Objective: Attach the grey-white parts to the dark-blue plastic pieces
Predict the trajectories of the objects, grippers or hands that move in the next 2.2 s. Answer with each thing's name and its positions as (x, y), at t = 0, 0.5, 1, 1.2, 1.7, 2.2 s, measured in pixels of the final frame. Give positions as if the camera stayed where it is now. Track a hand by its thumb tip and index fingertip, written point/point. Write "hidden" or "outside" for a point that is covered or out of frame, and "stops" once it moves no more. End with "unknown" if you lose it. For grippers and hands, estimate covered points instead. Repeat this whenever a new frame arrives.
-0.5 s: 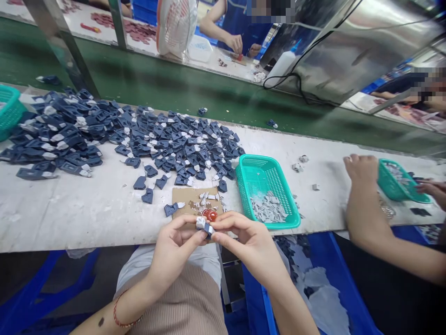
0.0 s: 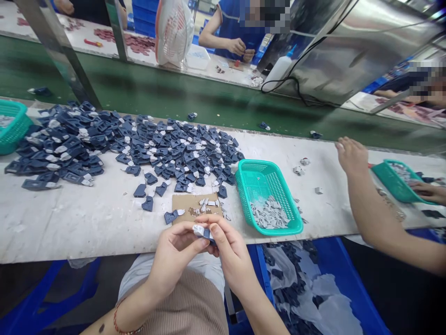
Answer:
dark-blue plastic piece: (206, 234) (209, 224) (153, 111) (152, 102) hidden hidden
small grey-white part: (198, 230) (212, 222) (155, 113) (154, 102) hidden hidden
dark-blue plastic piece with white tip: (192, 116) (192, 116) (192, 116) (192, 116) (192, 116) (186, 78)
left hand: (211, 237)/(208, 231) (205, 224)/(217, 222) (153, 111)/(153, 109) (155, 99)/(151, 101) (159, 105)/(154, 106) (161, 109)/(157, 106)
right hand: (211, 222)/(198, 221) (248, 210)/(234, 207) (261, 200)/(252, 203) (259, 200)/(254, 205) (260, 201)/(260, 207) (265, 205)/(256, 204)

